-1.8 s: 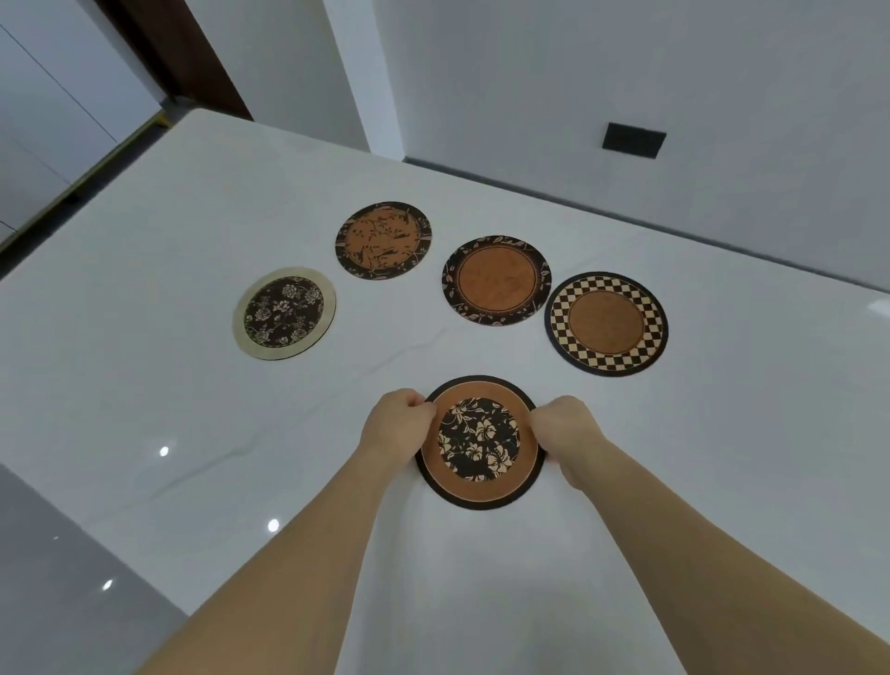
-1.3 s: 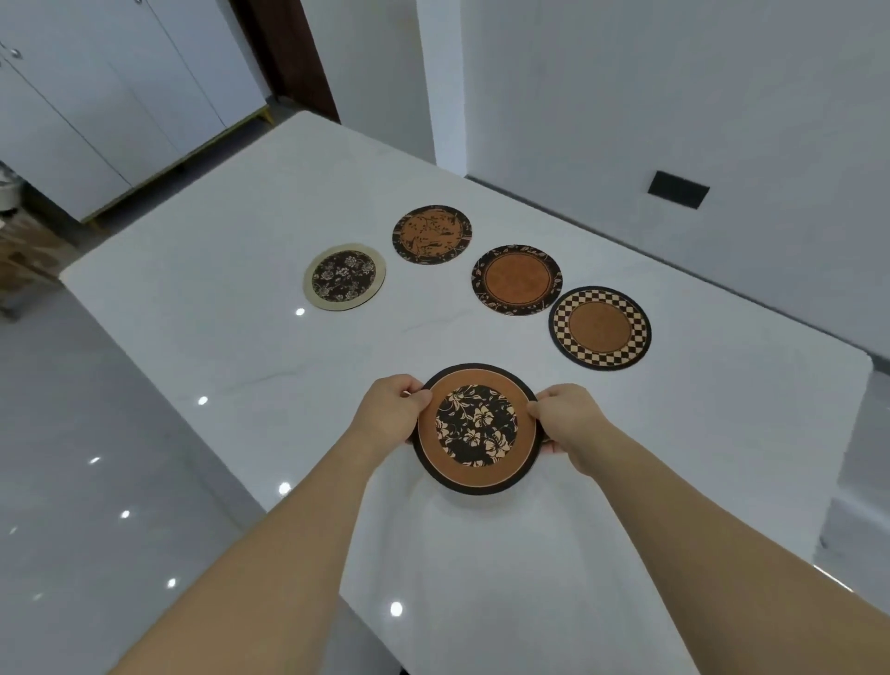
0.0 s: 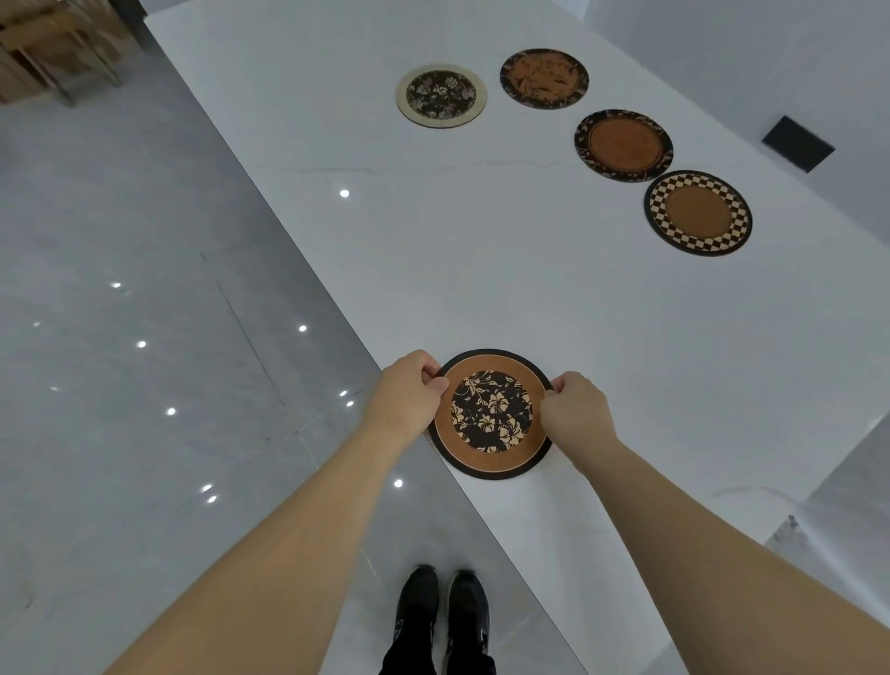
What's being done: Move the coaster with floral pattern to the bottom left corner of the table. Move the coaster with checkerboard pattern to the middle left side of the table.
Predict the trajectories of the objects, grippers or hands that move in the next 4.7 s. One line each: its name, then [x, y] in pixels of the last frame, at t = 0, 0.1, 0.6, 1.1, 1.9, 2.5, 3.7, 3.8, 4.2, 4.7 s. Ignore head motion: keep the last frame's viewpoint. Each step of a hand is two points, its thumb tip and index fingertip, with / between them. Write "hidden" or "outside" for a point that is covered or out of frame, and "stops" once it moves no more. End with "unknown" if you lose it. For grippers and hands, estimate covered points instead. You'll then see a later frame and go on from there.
left hand: [441, 376]/[441, 378] [440, 379]/[438, 378] [438, 378]/[432, 378] [441, 378]/[436, 362] [493, 336]/[477, 311] [702, 320]/[658, 299] [760, 183]/[711, 193] [721, 187]/[678, 216] [677, 214]/[651, 239] [679, 222]/[662, 225]
right hand: [552, 395]/[546, 396] [551, 394]/[546, 396] [549, 397]/[546, 400] [547, 402]/[548, 399] [667, 374]/[673, 337] outside/[882, 301] [865, 102]/[826, 98] [817, 107]/[779, 104] [705, 151]/[717, 154] [688, 173]/[697, 169]

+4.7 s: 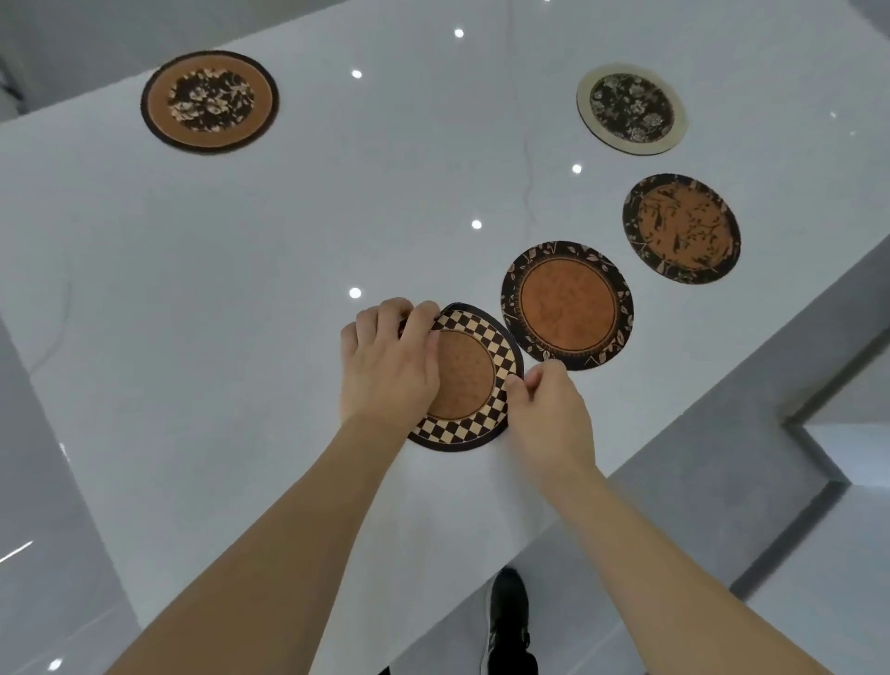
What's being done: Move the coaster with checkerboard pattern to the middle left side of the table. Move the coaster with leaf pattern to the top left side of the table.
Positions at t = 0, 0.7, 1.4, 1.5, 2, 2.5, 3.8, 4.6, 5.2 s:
checkerboard-rimmed coaster: [453, 376] [458, 446] [462, 467] [463, 472] [467, 484] [466, 489] [478, 485] stops
leaf-rimmed coaster with plain brown center: [567, 305] [567, 305] [567, 305] [567, 305] [567, 305] [567, 305] [567, 305] [568, 305] [774, 231]
left hand: [427, 333]/[426, 314] [391, 396]/[388, 398] [379, 416]/[385, 423] [380, 420]/[386, 427] [384, 437]/[388, 442] [385, 440]/[381, 454] [464, 370]/[452, 332] [521, 277]/[514, 284] [722, 205]/[719, 220]
right hand: [516, 373]/[525, 388] [516, 404]/[515, 392] [513, 413]/[515, 406] [513, 416]/[516, 410] [515, 426]/[519, 421] [513, 431]/[516, 420] [682, 378]/[685, 337] [625, 303]/[640, 307] [832, 217]/[834, 223]

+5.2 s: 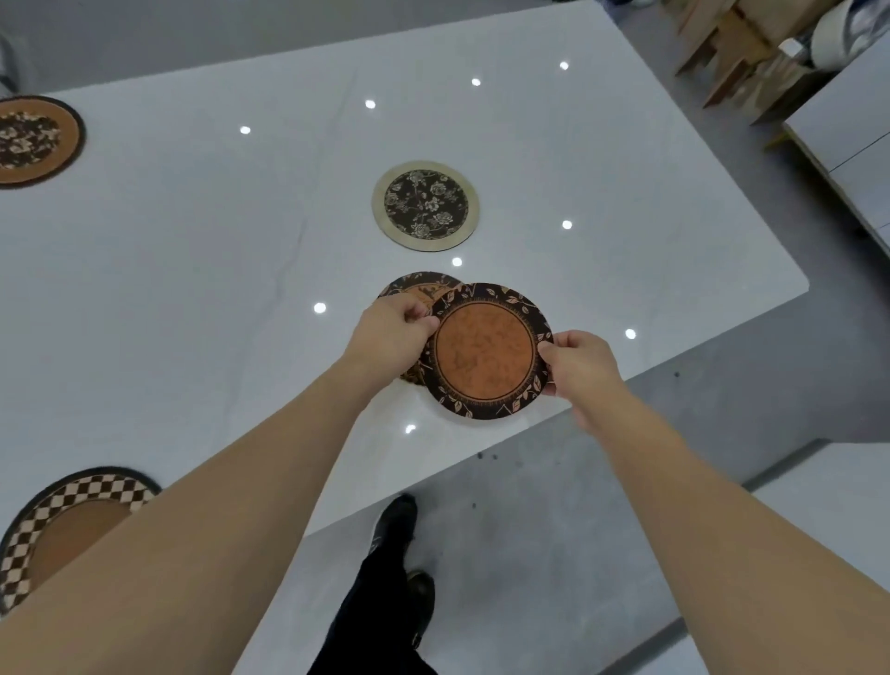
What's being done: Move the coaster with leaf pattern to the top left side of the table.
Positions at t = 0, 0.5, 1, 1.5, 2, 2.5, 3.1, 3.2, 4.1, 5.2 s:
leaf-rimmed coaster with plain brown center: [484, 351] [593, 316] [595, 321] [594, 328] [591, 330] [590, 332] [596, 330] stops
brown bird-and-branch coaster: [421, 292] [421, 292] [421, 292] [421, 292] [421, 292] [421, 292] [421, 292] [421, 292] [452, 257] [581, 140]
left hand: [432, 318]/[425, 331] [552, 283]/[545, 295] [558, 290]/[553, 300] [561, 298]/[558, 306] [561, 301]/[557, 309] [567, 304]/[558, 306] [559, 284]/[544, 274] [519, 275]/[506, 259] [412, 209]/[420, 222] [534, 118]/[542, 128]
right hand: [546, 346]/[541, 353] [645, 310]/[647, 319] [649, 312]/[658, 317] [645, 318]/[659, 322] [644, 322]/[658, 324] [643, 326]/[660, 325] [644, 289]/[644, 278] [617, 280]/[606, 272] [483, 237]/[483, 243] [599, 126]/[599, 136]

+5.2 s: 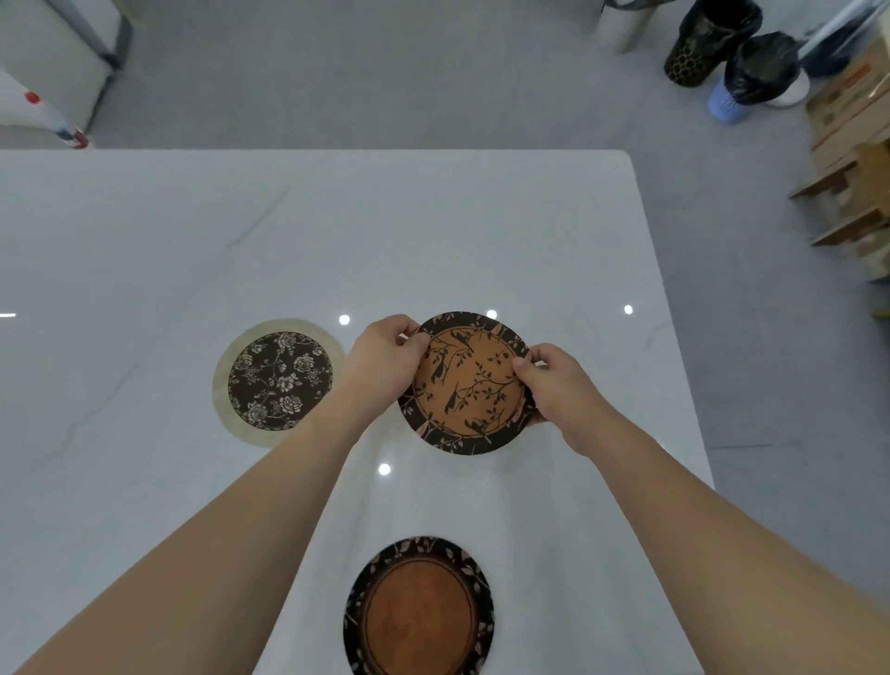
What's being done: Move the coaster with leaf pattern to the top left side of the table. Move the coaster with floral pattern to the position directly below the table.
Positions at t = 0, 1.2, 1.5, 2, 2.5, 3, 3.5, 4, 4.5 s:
brown bird-and-branch coaster: [466, 381] [637, 349] [630, 342] stops
left hand: [423, 330]/[428, 346] [599, 316]/[590, 308] [589, 312]/[580, 303] [585, 310]/[575, 301] [584, 313]/[569, 300] [588, 294]/[555, 290] [564, 250]/[521, 262] [548, 230]/[512, 252] [530, 193]/[510, 225]
right hand: [517, 354]/[514, 366] [675, 329]/[679, 342] [668, 334]/[682, 347] [660, 337]/[685, 340] [658, 338]/[675, 338] [691, 233]/[666, 223] [615, 184]/[578, 169] [559, 152]/[519, 145] [507, 117]/[469, 124]

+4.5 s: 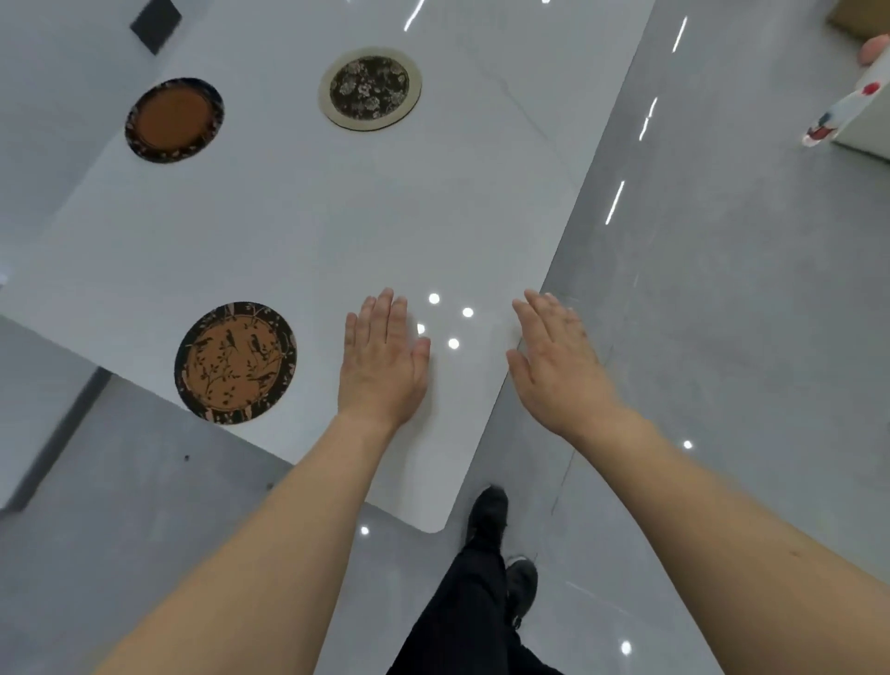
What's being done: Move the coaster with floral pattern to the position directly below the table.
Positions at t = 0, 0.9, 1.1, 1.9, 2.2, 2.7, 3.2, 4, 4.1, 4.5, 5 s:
dark floral coaster with cream rim: [370, 89] [370, 89] [370, 89] [371, 84] [373, 86] [381, 108] [456, 205] [487, 222] [489, 223] [497, 226] [503, 226]
left hand: [416, 337]/[393, 297] [414, 209]/[372, 199] [393, 165]/[353, 164] [354, 111]/[326, 102] [347, 115]/[320, 99] [352, 147]/[326, 134] [428, 246]/[397, 241] [454, 259]/[438, 259] [455, 261]/[439, 259] [460, 269]/[450, 264] [455, 264]/[458, 264]
right hand: [515, 345]/[523, 296] [488, 148]/[472, 117] [458, 92]/[445, 66] [394, 59]/[375, 33] [395, 58]/[379, 34] [396, 69]/[377, 52] [470, 150]/[447, 154] [487, 161]/[478, 178] [488, 161]/[473, 176] [497, 167]/[482, 174] [497, 168]/[489, 174]

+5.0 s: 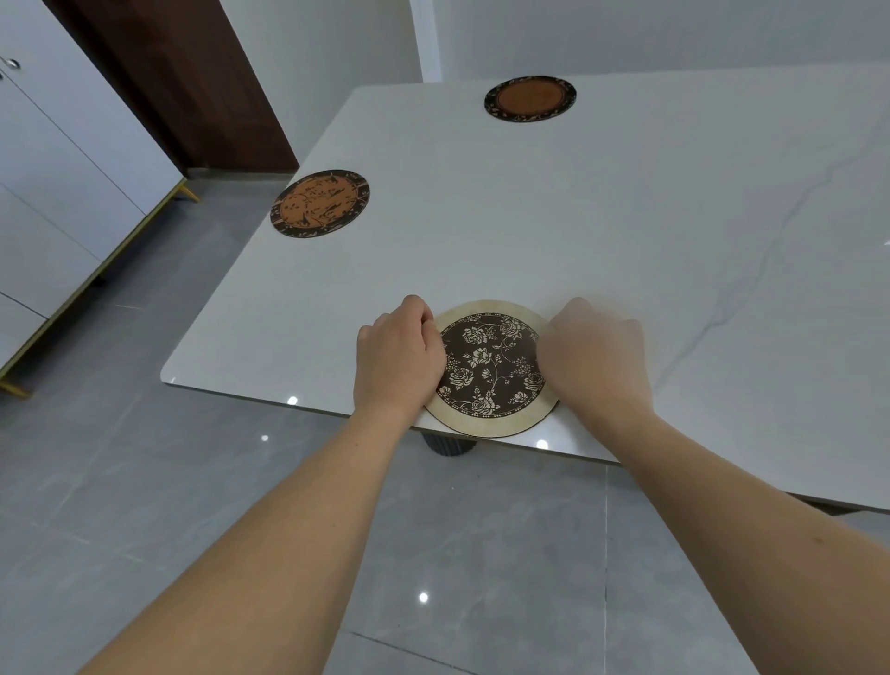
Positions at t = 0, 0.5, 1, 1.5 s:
left hand: [419, 322]/[426, 329] [423, 319]/[426, 329] [426, 316]/[420, 291] [432, 315]/[419, 289]
right hand: [562, 334]/[559, 333] [562, 328]/[561, 336] [552, 328]/[569, 289] [543, 320]/[568, 285]

